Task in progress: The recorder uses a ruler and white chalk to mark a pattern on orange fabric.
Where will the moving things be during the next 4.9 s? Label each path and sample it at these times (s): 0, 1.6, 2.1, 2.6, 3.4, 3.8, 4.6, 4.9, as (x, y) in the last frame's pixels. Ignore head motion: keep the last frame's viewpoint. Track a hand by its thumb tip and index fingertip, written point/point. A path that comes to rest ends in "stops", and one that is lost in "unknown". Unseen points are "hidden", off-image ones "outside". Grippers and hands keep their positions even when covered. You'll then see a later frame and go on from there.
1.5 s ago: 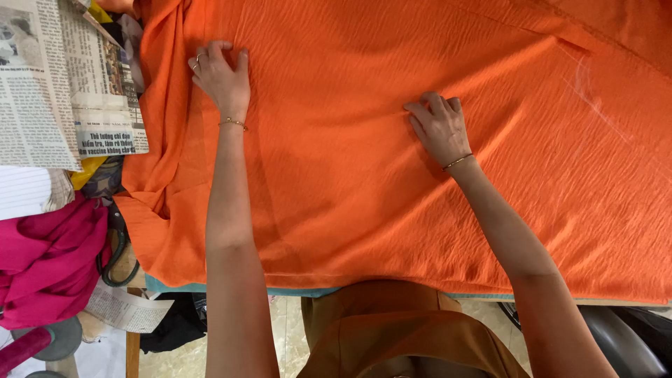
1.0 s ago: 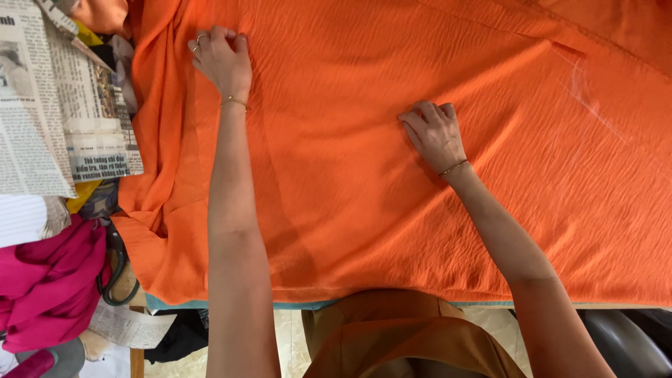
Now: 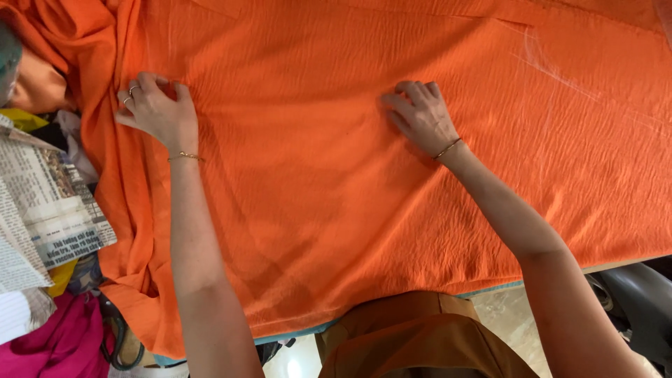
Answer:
orange fabric piece with chalk lines: (368, 152) (371, 121) (368, 123) (369, 130) (368, 126) (368, 106) (391, 102) (395, 100)
left hand: (175, 87)/(164, 84) outside (203, 7)/(174, 1) (188, 13)/(179, 15) (174, 4)/outside (287, 35)/(277, 16) (364, 80)/(367, 68) (382, 75)/(385, 65)
right hand: (391, 110)/(384, 99) outside (366, 87)/(363, 64) (361, 81)/(360, 76) (359, 82)/(356, 77) (361, 76)/(360, 71) (461, 72)/(469, 50) (476, 72)/(477, 61)

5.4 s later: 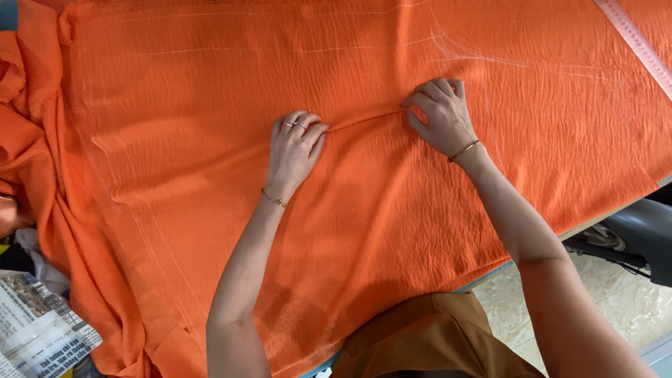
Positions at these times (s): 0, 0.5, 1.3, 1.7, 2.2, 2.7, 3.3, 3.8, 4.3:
orange fabric piece with chalk lines: (341, 152) (348, 152) (342, 153) (354, 158) (356, 153) (345, 155) (353, 159) stops
left hand: (323, 132)/(324, 127) (323, 127)/(322, 119) (325, 125)/(323, 120) (271, 116)/(249, 106) (162, 127)/(132, 128) (126, 154)/(102, 152) (319, 260)/(306, 250) (417, 249)/(402, 230) (467, 164)/(451, 141)
right hand: (409, 111)/(408, 104) (441, 31)/(453, 17) (451, 29)/(454, 22) (456, 39)/(458, 19) (457, 39)/(456, 19) (447, 56)/(449, 30) (478, 190)/(486, 174) (533, 195)/(541, 179) (596, 167)/(603, 150)

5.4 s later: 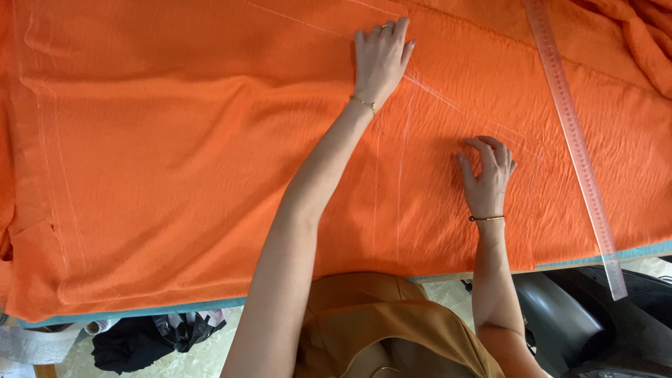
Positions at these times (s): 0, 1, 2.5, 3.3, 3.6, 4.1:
orange fabric piece with chalk lines: (289, 131) (287, 125) (264, 136) (276, 135) (276, 125) (287, 124)
long clear plastic ruler: (572, 131) (572, 131) (542, 109) (472, 96) (398, 117) (398, 160)
left hand: (409, 39)/(400, 20) (378, 62)/(380, 53) (82, 241)/(60, 244) (55, 236)/(37, 240) (52, 226)/(34, 228) (133, 175)/(118, 167)
right hand: (460, 156)/(468, 142) (463, 158)/(471, 146) (550, 150)/(561, 142) (493, 141)/(492, 134) (422, 144)/(422, 138) (417, 182)/(418, 178)

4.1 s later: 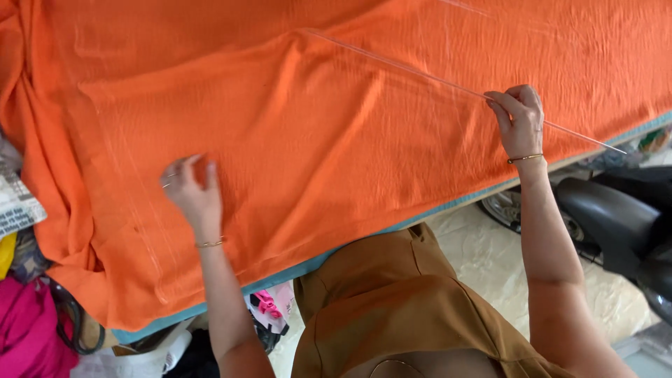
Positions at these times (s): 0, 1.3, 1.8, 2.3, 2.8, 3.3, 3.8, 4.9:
orange fabric piece with chalk lines: (336, 100) (336, 100) (336, 100) (336, 100) (328, 91) (306, 86) (306, 90) (281, 70)
long clear plastic ruler: (462, 89) outside outside outside outside outside outside outside
left hand: (214, 165)/(200, 159) (212, 169)/(183, 166) (219, 123)/(190, 110) (175, 49)/(153, 41) (103, 37)/(88, 38) (154, 12)/(148, 10) outside outside
right hand: (490, 101)/(491, 97) outside outside outside outside outside outside outside

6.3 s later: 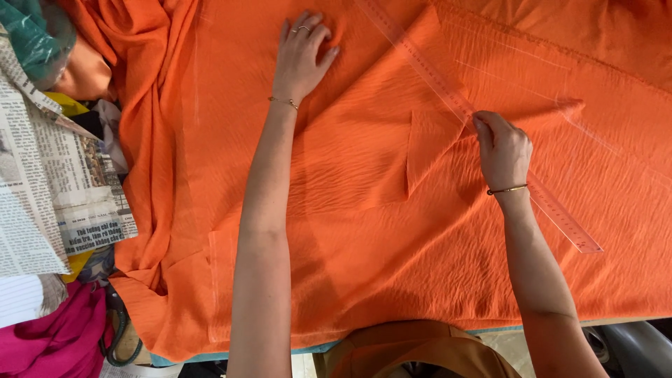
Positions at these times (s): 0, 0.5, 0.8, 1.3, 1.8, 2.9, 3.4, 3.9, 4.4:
orange fabric piece with chalk lines: (410, 189) (410, 189) (410, 189) (410, 189) (410, 189) (414, 193) (422, 213) (435, 236) (435, 236)
long clear plastic ruler: (467, 116) (464, 113) (458, 114) (451, 121) (460, 129) (521, 131) (617, 139) (636, 123) (618, 107)
left hand: (334, 47)/(327, 36) (353, 46)/(343, 29) (338, 44)/(327, 25) (331, 61)/(319, 31) (344, 60)/(331, 28) (385, 73)/(373, 62) (440, 224)/(438, 216) (362, 118)/(364, 99) (375, 73)/(383, 62)
right hand: (478, 120)/(478, 118) (470, 116)/(471, 113) (467, 116)/(467, 112) (461, 123)/(460, 119) (478, 141)/(478, 135) (532, 141)/(529, 135) (624, 140)/(618, 136) (647, 127)/(639, 124) (629, 115)/(622, 113)

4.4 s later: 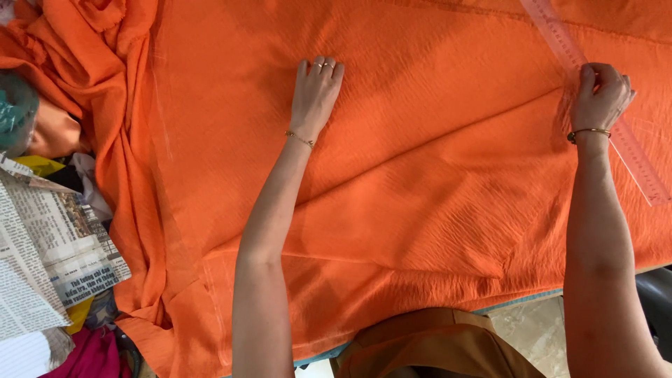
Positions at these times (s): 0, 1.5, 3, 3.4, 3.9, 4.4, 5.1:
long clear plastic ruler: (578, 68) (484, 83) (436, 95) (468, 131) (516, 140) (502, 124) (521, 82)
left hand: (330, 78)/(335, 66) (309, 55)/(292, 41) (345, 86)/(320, 51) (357, 109)/(337, 72) (368, 127)/(358, 98) (375, 120)/(365, 99) (378, 76)/(362, 54)
right hand: (589, 75)/(583, 73) (512, 88)/(509, 89) (459, 98)/(461, 102) (487, 134)/(489, 135) (536, 143)/(535, 145) (529, 128)/(528, 129) (547, 85)/(545, 86)

